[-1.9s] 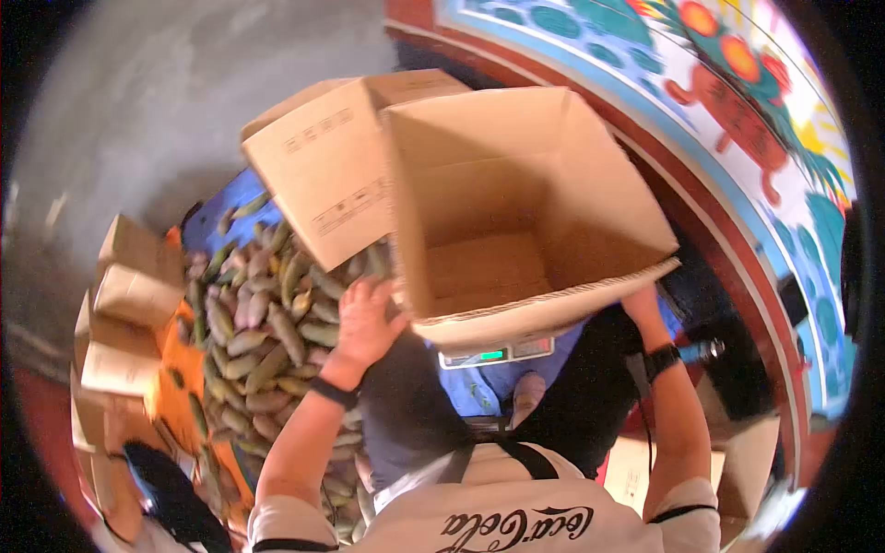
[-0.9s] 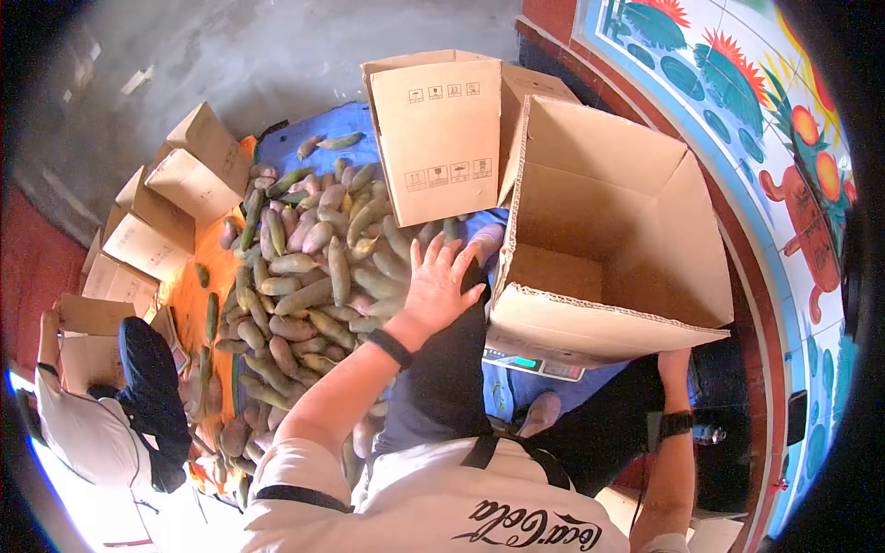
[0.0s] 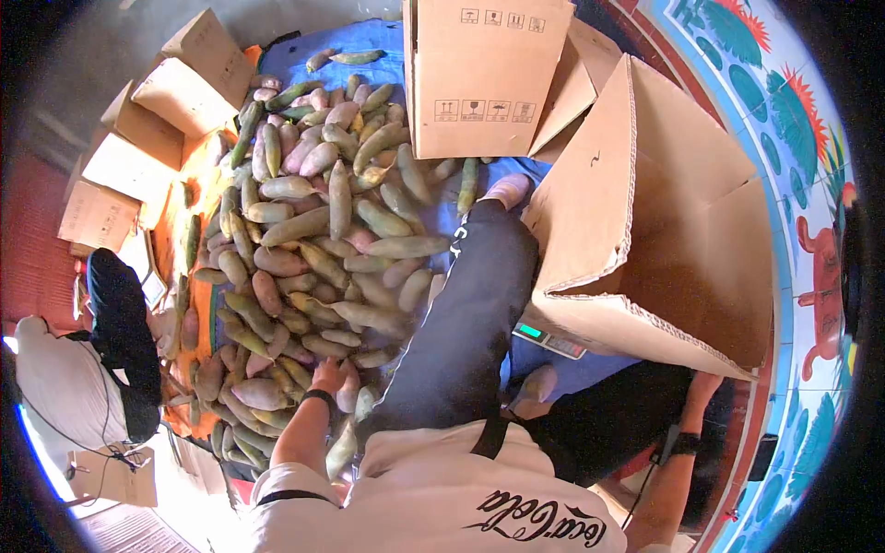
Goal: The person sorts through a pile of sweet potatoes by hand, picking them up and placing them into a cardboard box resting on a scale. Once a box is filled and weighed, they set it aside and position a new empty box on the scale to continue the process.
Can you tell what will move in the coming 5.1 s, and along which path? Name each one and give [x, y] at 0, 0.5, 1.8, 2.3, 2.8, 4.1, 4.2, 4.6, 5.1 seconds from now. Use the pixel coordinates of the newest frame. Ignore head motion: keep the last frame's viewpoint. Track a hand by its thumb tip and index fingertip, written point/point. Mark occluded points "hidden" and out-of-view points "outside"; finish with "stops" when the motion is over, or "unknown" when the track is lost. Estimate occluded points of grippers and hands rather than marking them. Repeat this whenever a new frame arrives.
open cardboard box: [643, 242] [643, 242] [643, 242] [643, 242] [643, 242] [643, 242] [643, 242] [643, 242] [659, 221]
plump pinkish sweet potato: [347, 387] hidden hidden [345, 377] [428, 225] hidden hidden hidden hidden
left hand: [345, 370]/[333, 358] [364, 372]/[350, 360] [352, 399]/[345, 388] [334, 381]/[330, 377] [376, 259]/[378, 245] [677, 276]/[661, 270] [680, 278]/[668, 270] [699, 261]/[700, 249] [648, 347]/[648, 229]
right hand: [706, 355]/[711, 351] [700, 355]/[705, 350] [695, 350]/[698, 345] [691, 354]/[692, 348] stops

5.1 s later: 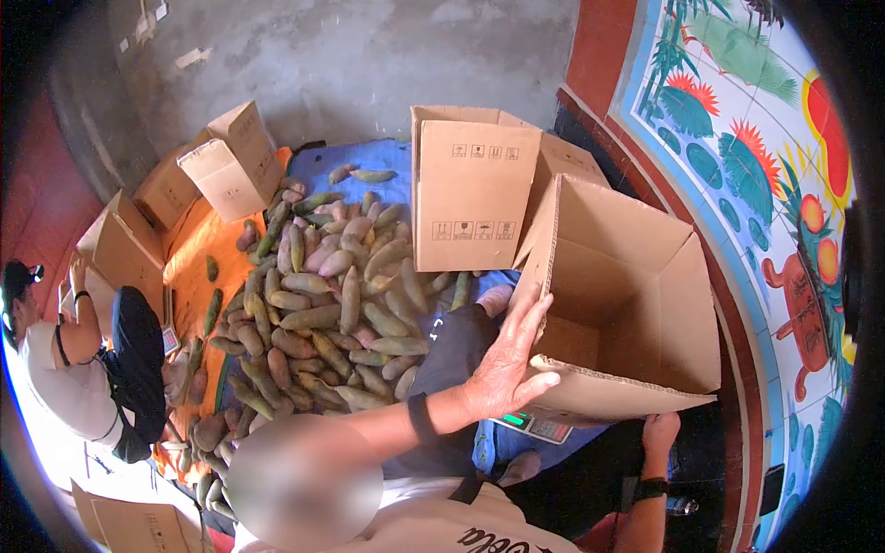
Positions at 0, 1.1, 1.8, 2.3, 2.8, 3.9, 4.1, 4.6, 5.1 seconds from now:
yellow-green sweet potato: hidden hidden hidden hidden hidden hidden hidden [357, 380] [511, 271]
left hand: [562, 374]/[550, 295] [536, 360]/[525, 297] [332, 451]/[323, 444] [330, 467]/[307, 457] [335, 459]/[311, 447] [342, 447]/[336, 445] [339, 443]/[338, 443] [359, 373]/[357, 369] [484, 346]/[493, 331]

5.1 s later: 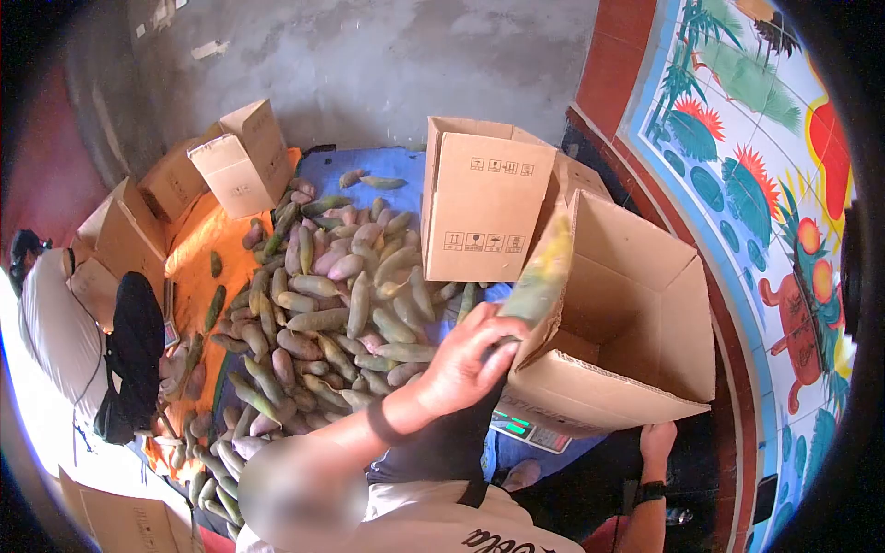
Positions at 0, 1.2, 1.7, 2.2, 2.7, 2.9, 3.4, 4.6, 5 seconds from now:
greenish-brown sweet potato: hidden hidden hidden hidden hidden hidden [377, 377] [579, 333] hidden
left hand: [513, 349]/[523, 334] [355, 445]/[350, 442] [364, 471]/[358, 463] [362, 472]/[354, 463] [358, 482]/[356, 472] [363, 483]/[360, 474] [373, 382]/[350, 371] [573, 359]/[590, 323] [454, 349]/[451, 319]

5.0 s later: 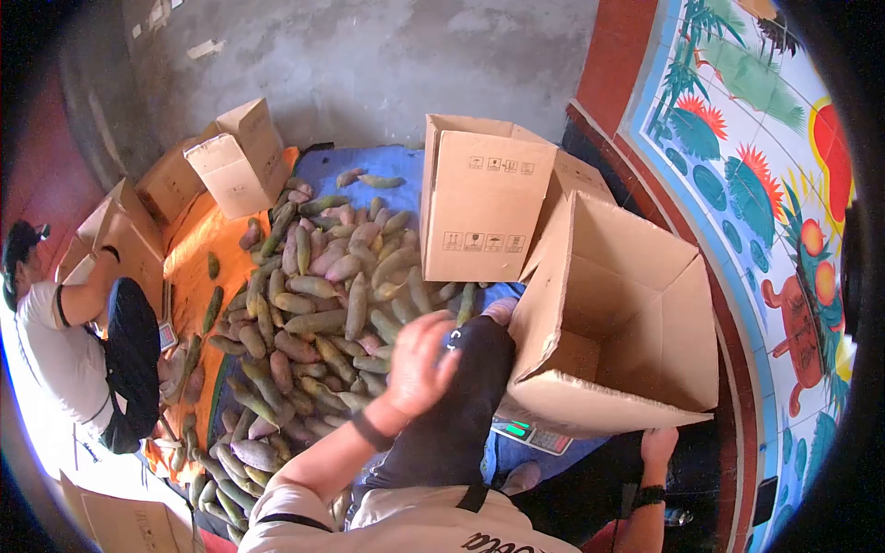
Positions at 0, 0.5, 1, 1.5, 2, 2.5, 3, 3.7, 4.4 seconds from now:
long green sweet potato: [252, 401] [252, 401] [252, 401] [252, 401] [254, 402] [270, 394] [372, 294] [574, 368] [574, 368]
left hand: [453, 356]/[449, 325] [280, 437]/[266, 415] [286, 432]/[265, 405] [280, 415]/[265, 404] [279, 424]/[271, 418] [290, 389]/[294, 400] [368, 336]/[377, 345] [529, 331]/[540, 326] [272, 441]/[259, 432]

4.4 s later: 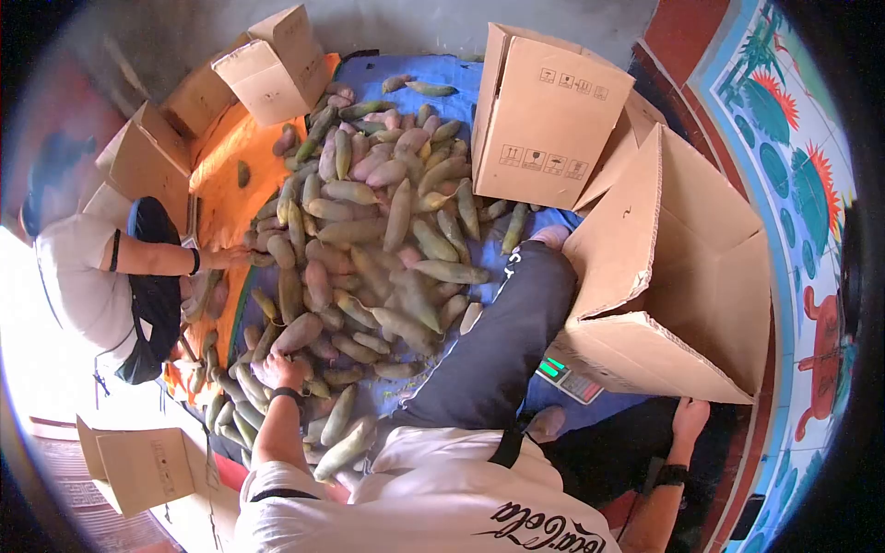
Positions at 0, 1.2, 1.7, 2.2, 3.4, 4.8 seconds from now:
large pink sweet potato: [297, 333] [308, 335] [351, 359] [498, 231] hidden hidden
left hand: [295, 362]/[282, 351] [300, 348]/[285, 346] [351, 357]/[348, 356] [443, 265]/[438, 249] [505, 247]/[506, 228] [391, 354]/[372, 333]

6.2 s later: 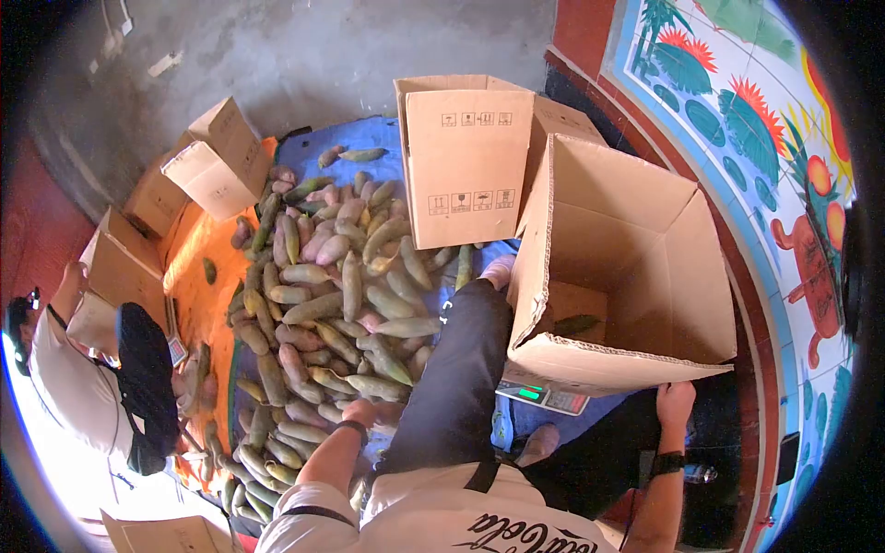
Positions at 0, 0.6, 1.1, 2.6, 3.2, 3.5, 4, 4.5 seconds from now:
purple sweet potato: [382, 412] [388, 382] [478, 195] hidden hidden hidden hidden hidden
small brown sweet potato: hidden hidden hidden hidden hidden hidden [287, 454] [337, 406]
left hand: [377, 417]/[370, 416] [379, 379]/[376, 380] [433, 183]/[425, 224] [322, 324]/[322, 321] [285, 451]/[266, 443] [288, 464]/[266, 454] [311, 474]/[294, 459] [335, 403]/[327, 393]
right hand: [665, 381]/[670, 380] [666, 378]/[670, 377] [667, 378]/[670, 376] [666, 378]/[670, 374] [670, 374]/[679, 365] [672, 373]/[682, 363] [673, 376]/[680, 366] [668, 374]/[673, 368]

